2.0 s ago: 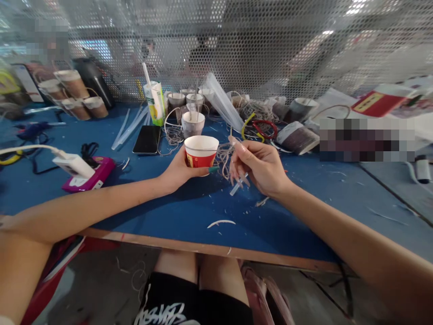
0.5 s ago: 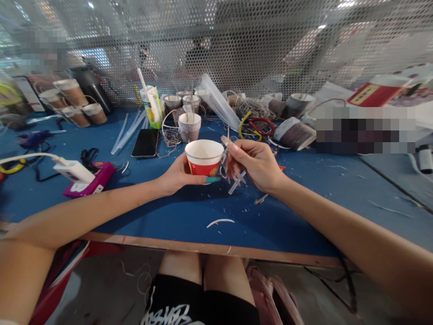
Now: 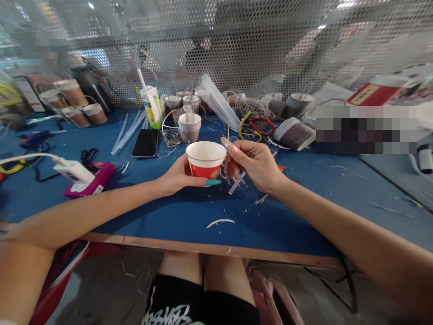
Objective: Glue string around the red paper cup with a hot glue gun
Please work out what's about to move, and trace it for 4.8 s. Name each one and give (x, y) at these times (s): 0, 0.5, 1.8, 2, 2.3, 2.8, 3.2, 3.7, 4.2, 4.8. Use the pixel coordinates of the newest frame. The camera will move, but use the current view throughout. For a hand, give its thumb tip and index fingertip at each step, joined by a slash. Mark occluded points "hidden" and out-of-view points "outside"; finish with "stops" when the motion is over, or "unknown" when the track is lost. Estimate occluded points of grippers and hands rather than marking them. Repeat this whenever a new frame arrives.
red paper cup: (206, 162) (205, 163) (199, 159) (201, 160) (202, 161) (203, 163) (201, 160) (181, 143) (186, 148) (193, 154)
blue hot glue gun: hidden hidden hidden hidden hidden hidden hidden (280, 182) (265, 163) (263, 139)
left hand: (212, 184)/(211, 157) (211, 184)/(212, 158) (210, 175)/(204, 151) (210, 177)/(207, 153) (210, 180)/(208, 155) (208, 182)/(210, 155) (209, 178)/(207, 153) (199, 156)/(178, 128) (197, 154)/(192, 131) (201, 160)/(202, 148)
right hand: (227, 143)/(230, 164) (225, 144)/(229, 164) (227, 146)/(232, 165) (227, 146)/(232, 164) (228, 145)/(234, 163) (227, 146)/(233, 162) (239, 141)/(232, 160) (244, 143)/(247, 130) (261, 173)/(273, 158) (251, 127)/(250, 137)

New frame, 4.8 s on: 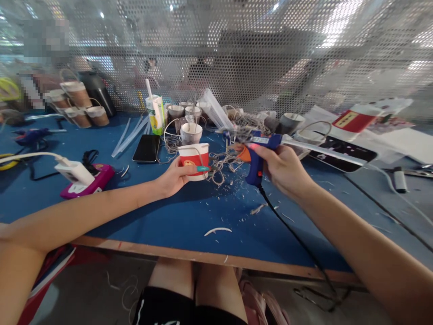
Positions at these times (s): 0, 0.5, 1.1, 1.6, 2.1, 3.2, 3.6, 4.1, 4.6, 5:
blue hot glue gun: (260, 153) (263, 156) (272, 157) (269, 163) (269, 163) (270, 162) stops
left hand: (201, 168)/(202, 157) (202, 168)/(203, 157) (206, 176)/(206, 158) (207, 176)/(205, 158) (206, 175)/(204, 158) (206, 174)/(205, 158) (206, 174)/(204, 158) (205, 174)/(203, 157) stops
right hand: (249, 141)/(248, 150) (265, 137)/(250, 164) (245, 173)/(249, 182) (233, 173)/(244, 185) (238, 174)/(248, 183) (240, 174)/(250, 184) (238, 174)/(253, 184) (237, 174)/(253, 184) (239, 174)/(254, 187) (241, 174)/(254, 185)

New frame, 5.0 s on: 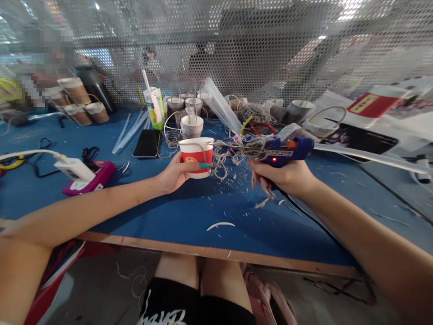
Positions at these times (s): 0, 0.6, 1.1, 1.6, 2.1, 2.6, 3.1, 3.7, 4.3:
blue hot glue gun: (279, 152) (278, 152) (278, 151) (278, 150) (277, 149) (269, 181) (268, 170) hidden hidden
left hand: (204, 165)/(206, 152) (201, 165)/(205, 153) (199, 166)/(203, 150) (198, 165)/(204, 143) (198, 165)/(203, 149) (205, 164)/(204, 150) (210, 175)/(199, 148) (208, 173)/(199, 140) (207, 177)/(204, 149)
right hand: (244, 166)/(259, 178) (245, 165)/(257, 177) (248, 165)/(258, 174) (249, 164)/(257, 173) (247, 160)/(261, 167) (250, 180)/(277, 173) (214, 166)/(222, 157) (234, 148)/(240, 169) (220, 154)/(244, 164)

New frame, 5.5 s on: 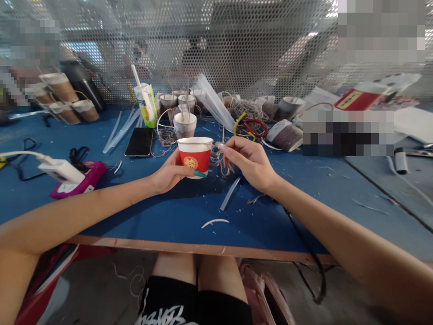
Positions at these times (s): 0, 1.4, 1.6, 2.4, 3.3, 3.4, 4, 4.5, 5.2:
red paper cup: (195, 157) (197, 164) (198, 164) (199, 168) (196, 166) stops
twine string: (219, 156) (223, 159) (224, 159) (224, 164) (222, 163) stops
left hand: (197, 173)/(201, 147) (183, 175)/(208, 161) (183, 175)/(210, 159) (181, 176)/(212, 164) (192, 180)/(210, 168) (192, 180)/(210, 168) (199, 177)/(208, 164) stops
right hand: (219, 145)/(227, 159) (218, 149)/(223, 160) (219, 150)/(222, 162) (216, 154)/(223, 167) (215, 153)/(223, 168) (216, 153)/(223, 168) (225, 150)/(233, 167) (223, 148)/(229, 163) (221, 150)/(227, 164)

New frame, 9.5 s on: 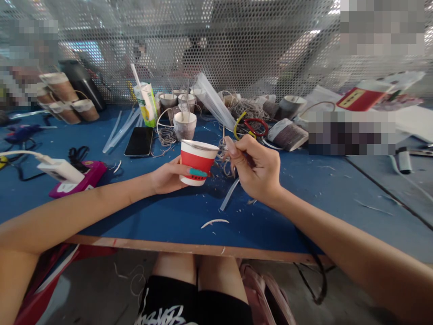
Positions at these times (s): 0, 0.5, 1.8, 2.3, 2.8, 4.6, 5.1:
red paper cup: (197, 162) (196, 161) (181, 146) (192, 152) stops
blue hot glue gun: hidden hidden (321, 145) (257, 153) (256, 152) (273, 142) (263, 146)
left hand: (195, 172)/(209, 159) (192, 168)/(208, 157) (191, 147)/(187, 130) (204, 155)/(195, 144) (205, 157)/(194, 144) (183, 190)/(149, 146) unknown
right hand: (227, 145)/(233, 163) (226, 153)/(226, 166) (292, 144)/(292, 159) (222, 159)/(230, 160) (226, 159)/(233, 162) (250, 147)/(258, 150) (245, 151)/(251, 154)

